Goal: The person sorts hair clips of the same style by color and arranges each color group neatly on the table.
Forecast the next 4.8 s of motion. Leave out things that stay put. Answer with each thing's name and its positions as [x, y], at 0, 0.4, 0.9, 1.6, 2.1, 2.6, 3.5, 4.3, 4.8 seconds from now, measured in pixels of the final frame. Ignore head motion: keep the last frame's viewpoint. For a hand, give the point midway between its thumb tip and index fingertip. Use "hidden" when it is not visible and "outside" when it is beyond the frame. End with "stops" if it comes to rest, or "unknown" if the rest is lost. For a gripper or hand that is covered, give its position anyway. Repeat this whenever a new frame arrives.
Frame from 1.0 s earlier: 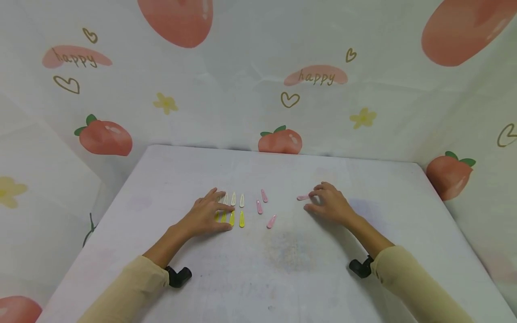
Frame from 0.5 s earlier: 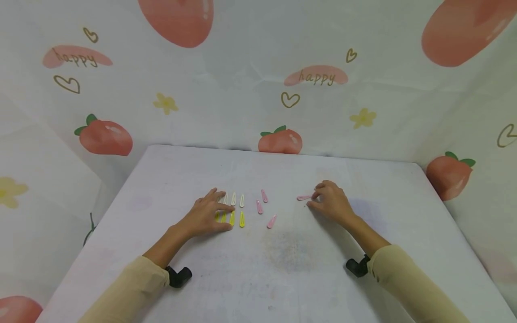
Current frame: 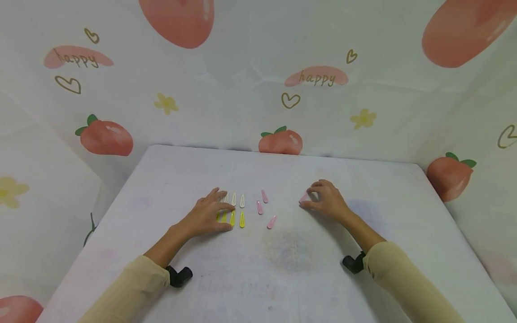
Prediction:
pink hair clip: [260, 208] [260, 208] [260, 208] [262, 207] [264, 206] [261, 212] [258, 220] stops
left hand: [230, 221] [230, 220] [238, 217] [259, 210] [263, 208] [260, 215] [259, 203] [271, 221] [273, 227]

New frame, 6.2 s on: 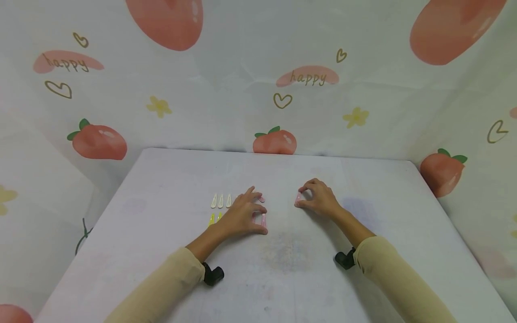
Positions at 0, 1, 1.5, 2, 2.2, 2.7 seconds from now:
pink hair clip: [298, 196] [298, 197] [298, 197] [295, 199] [286, 209] [283, 220]
pink hair clip: [261, 199] [259, 197] [273, 216] [273, 220] stops
left hand: [265, 224] [259, 197] [273, 218] [273, 223] stops
right hand: [296, 199] [296, 199] [296, 199] [292, 202] [283, 212] [278, 223]

